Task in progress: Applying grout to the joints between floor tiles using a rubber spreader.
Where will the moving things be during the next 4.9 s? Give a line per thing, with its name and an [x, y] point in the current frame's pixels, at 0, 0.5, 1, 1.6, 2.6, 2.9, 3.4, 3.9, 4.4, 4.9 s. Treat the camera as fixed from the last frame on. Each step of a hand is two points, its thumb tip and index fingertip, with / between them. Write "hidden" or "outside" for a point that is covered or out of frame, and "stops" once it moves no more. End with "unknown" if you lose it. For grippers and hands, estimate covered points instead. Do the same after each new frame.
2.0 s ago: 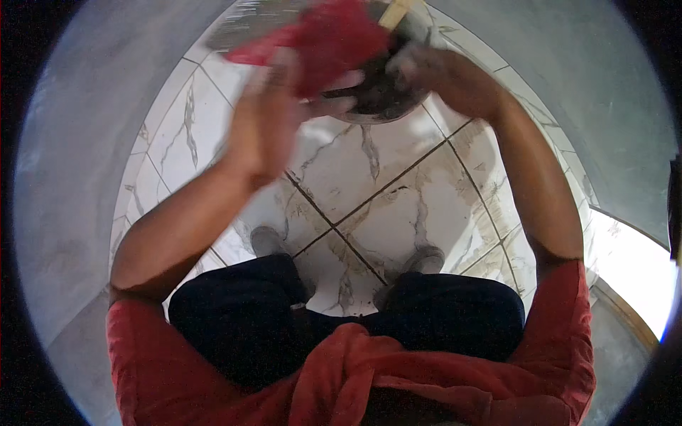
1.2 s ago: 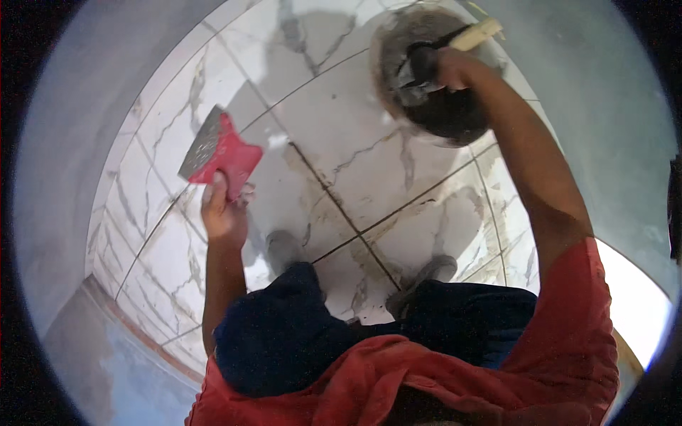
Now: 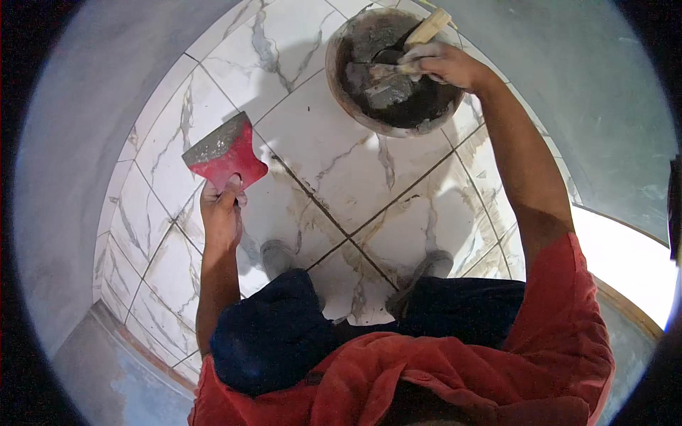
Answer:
red rubber grout spreader: [225, 155] [353, 97] [403, 143] [390, 140] [230, 195] [221, 219] [210, 195] [267, 149] [420, 129] [436, 128]
metal putty knife: [392, 71] [487, 55] [468, 105] [461, 131] [446, 80] hidden hidden hidden hidden hidden
pink bucket of grout: [394, 72] [394, 72] [394, 72] [394, 72] [394, 72] [393, 77] [391, 74] [291, 43] stops
left hand: [233, 177]/[234, 172] [327, 103]/[337, 102] [384, 141]/[404, 125] [366, 134]/[394, 121] [214, 219]/[223, 187] [217, 240]/[217, 217] [207, 218]/[206, 188] [253, 165]/[262, 141] [402, 144]/[408, 149] [336, 144]/[347, 131]
right hand: [419, 68]/[407, 66] [512, 104]/[509, 72] [500, 128]/[499, 109] [494, 142]/[497, 135] [462, 91]/[450, 85] [437, 91]/[437, 81] [460, 98]/[426, 95] [340, 148]/[339, 132] [418, 145]/[412, 136] [439, 142]/[448, 130]

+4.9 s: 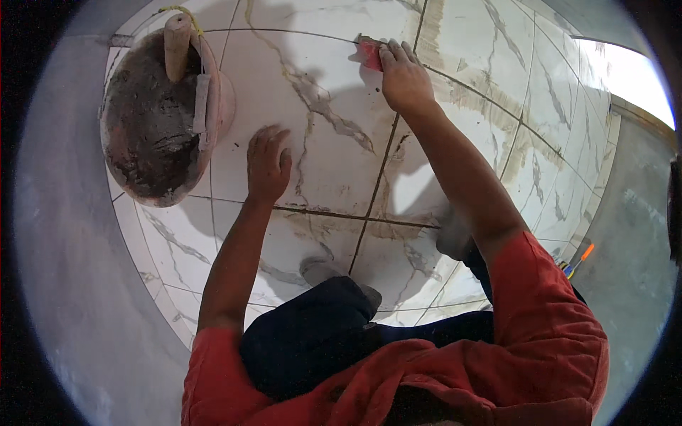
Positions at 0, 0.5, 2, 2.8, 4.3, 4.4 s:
red rubber grout spreader: [372, 52] [363, 61] [307, 32] [325, 55] [388, 97] [388, 84]
left hand: [286, 151]/[285, 131] [298, 137]/[280, 105] [307, 133]/[288, 100] [302, 133]/[285, 102] [296, 136]/[278, 106] [297, 136]/[280, 105]
right hand: [386, 65]/[387, 45] [383, 77]/[377, 55] [305, 49]/[299, 29] [345, 66]/[338, 60] [402, 94]/[390, 86] [400, 84]/[387, 76]

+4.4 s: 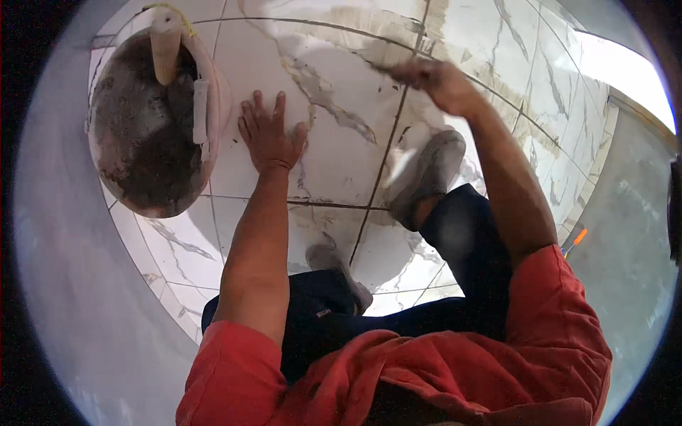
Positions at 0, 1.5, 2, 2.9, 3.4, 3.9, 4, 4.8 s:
red rubber grout spreader: [397, 72] [340, 49] [312, 12] [373, 70] [410, 36] [430, 22] [423, 57] [286, 4]
right hand: [411, 74]/[397, 64] [341, 59]/[332, 40] [303, 42]/[306, 23] [391, 64]/[382, 56] [422, 49]/[417, 42] [447, 38]/[441, 29] [437, 66]/[426, 53] [272, 30]/[270, 20]

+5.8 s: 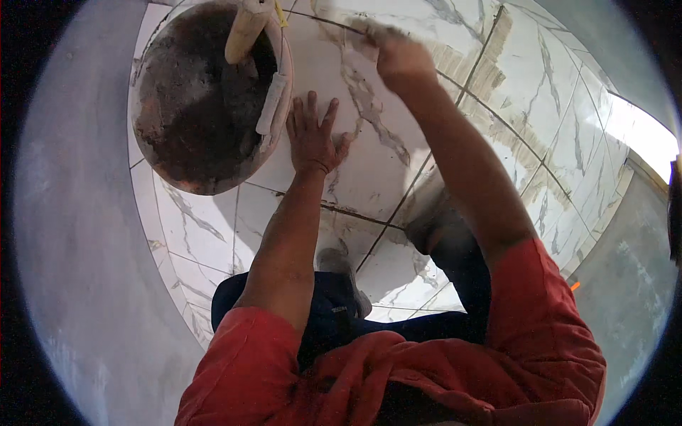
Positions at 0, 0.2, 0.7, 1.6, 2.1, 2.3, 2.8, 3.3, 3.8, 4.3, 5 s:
red rubber grout spreader: [373, 32] [350, 68] [302, 33] [308, 30] [339, 40] [341, 55] [291, 49] outside [326, 20] [371, 8] [131, 276]
right hand: [375, 54]/[376, 43] [363, 70]/[353, 62] [297, 57]/[299, 42] [302, 47]/[304, 40] [356, 55]/[348, 50] [351, 60]/[338, 50] [291, 58]/[290, 42] [303, 26]/[295, 22] [326, 38]/[320, 31] [393, 7]/outside [215, 59]/[218, 39]

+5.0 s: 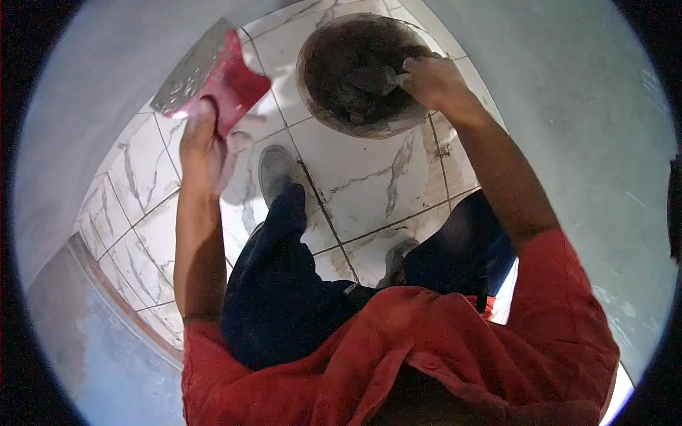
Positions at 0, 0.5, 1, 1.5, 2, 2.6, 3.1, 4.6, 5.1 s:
red rubber grout spreader: [211, 81] [191, 137] [182, 142] [186, 140] [199, 133] [312, 103] [343, 122] [230, 149] [443, 98]
metal putty knife: [384, 79] [371, 79] [347, 85] [345, 80] [345, 69] [388, 87] [449, 111] [314, 40] hidden
pink bucket of grout: [368, 76] [368, 76] [368, 76] [368, 76] [368, 76] [368, 76] [368, 76] [310, 42] [299, 36]
left hand: [204, 100]/[237, 87] [195, 154]/[203, 147] [189, 157]/[197, 148] [191, 158]/[198, 149] [201, 150]/[207, 145] [277, 109]/[294, 91] [307, 119]/[336, 99] [215, 169]/[212, 134] [423, 70]/[434, 75]
right hand: [404, 73]/[409, 65] [387, 77]/[391, 70] [361, 102]/[370, 100] [348, 82]/[359, 75] [365, 78]/[362, 67] [434, 106]/[422, 81] [468, 132]/[463, 113] [376, 70]/[350, 70] [480, 148]/[463, 138]

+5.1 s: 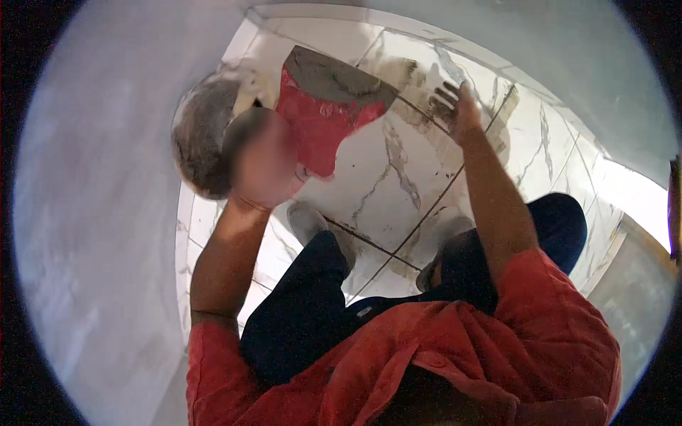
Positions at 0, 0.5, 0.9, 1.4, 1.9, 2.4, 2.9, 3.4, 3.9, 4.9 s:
red rubber grout spreader: [330, 104] [360, 89] [350, 78] [347, 78] [347, 66] [325, 63] [321, 64] [363, 70] [376, 70] [370, 73]
left hand: [273, 115]/[310, 86] [349, 90]/[364, 90] [334, 93]/[352, 70] [329, 92]/[350, 73] [334, 85]/[350, 66] [318, 77]/[330, 60] [317, 77]/[325, 62] [345, 79]/[368, 61] [352, 61]/[376, 71] [370, 81]/[363, 73]
right hand: [462, 83]/[440, 84] [479, 135]/[477, 129] [483, 166]/[481, 156] [487, 167]/[486, 156] [491, 162]/[489, 152] [491, 157]/[489, 147] [493, 152]/[491, 143] [483, 151]/[481, 139] [498, 227]/[497, 214] [348, 105]/[334, 102]

